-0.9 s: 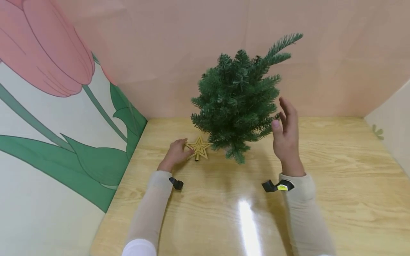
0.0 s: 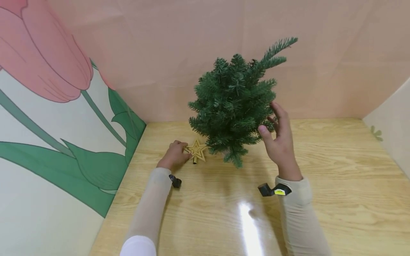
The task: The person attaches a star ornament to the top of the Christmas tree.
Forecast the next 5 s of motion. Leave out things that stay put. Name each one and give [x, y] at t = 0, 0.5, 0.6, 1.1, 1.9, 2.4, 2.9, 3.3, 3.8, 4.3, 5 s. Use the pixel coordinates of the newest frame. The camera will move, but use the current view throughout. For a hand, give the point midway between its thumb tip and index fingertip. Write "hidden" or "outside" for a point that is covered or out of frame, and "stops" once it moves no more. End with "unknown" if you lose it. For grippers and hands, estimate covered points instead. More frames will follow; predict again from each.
gold star tree topper: [196, 151] [194, 149] [194, 148] [190, 143] [190, 140] [188, 137] [181, 128] [172, 112] [170, 103] [169, 96] [168, 89]
left hand: [197, 149] [196, 151] [195, 151] [191, 146] [190, 140] [189, 138] [182, 128] [171, 113] [169, 104] [167, 99] [165, 92]

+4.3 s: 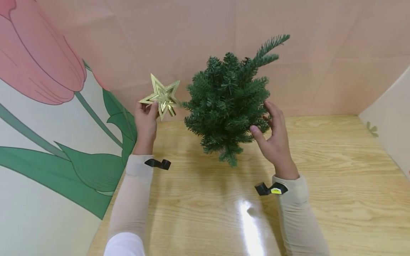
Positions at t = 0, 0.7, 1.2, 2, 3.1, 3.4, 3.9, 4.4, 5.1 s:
gold star tree topper: [163, 96] [161, 89] [160, 81] [158, 68] [162, 51] [166, 45] [172, 38] [177, 33] [186, 26]
left hand: [161, 99] [158, 92] [157, 85] [155, 72] [157, 55] [158, 50] [163, 43] [166, 40] [174, 32]

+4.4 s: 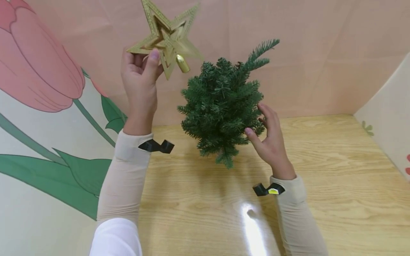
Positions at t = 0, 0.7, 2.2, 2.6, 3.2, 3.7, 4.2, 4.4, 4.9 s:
gold star tree topper: [170, 41] [179, 34] [211, 35] [216, 39] [217, 42] [218, 44] stops
left hand: [160, 48] [167, 40] [198, 39] [204, 42] [205, 44] [206, 45] stops

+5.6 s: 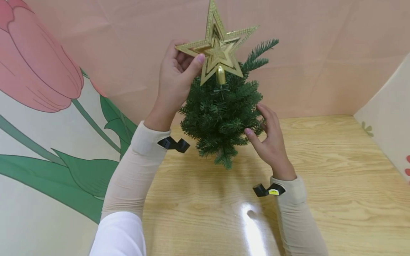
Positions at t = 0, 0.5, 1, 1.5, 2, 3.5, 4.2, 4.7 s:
gold star tree topper: [218, 51] [218, 53] [218, 54] [218, 54] [218, 56] [219, 60] stops
left hand: [207, 50] [207, 52] [208, 54] [208, 54] [208, 55] [208, 59] [209, 56] [208, 52]

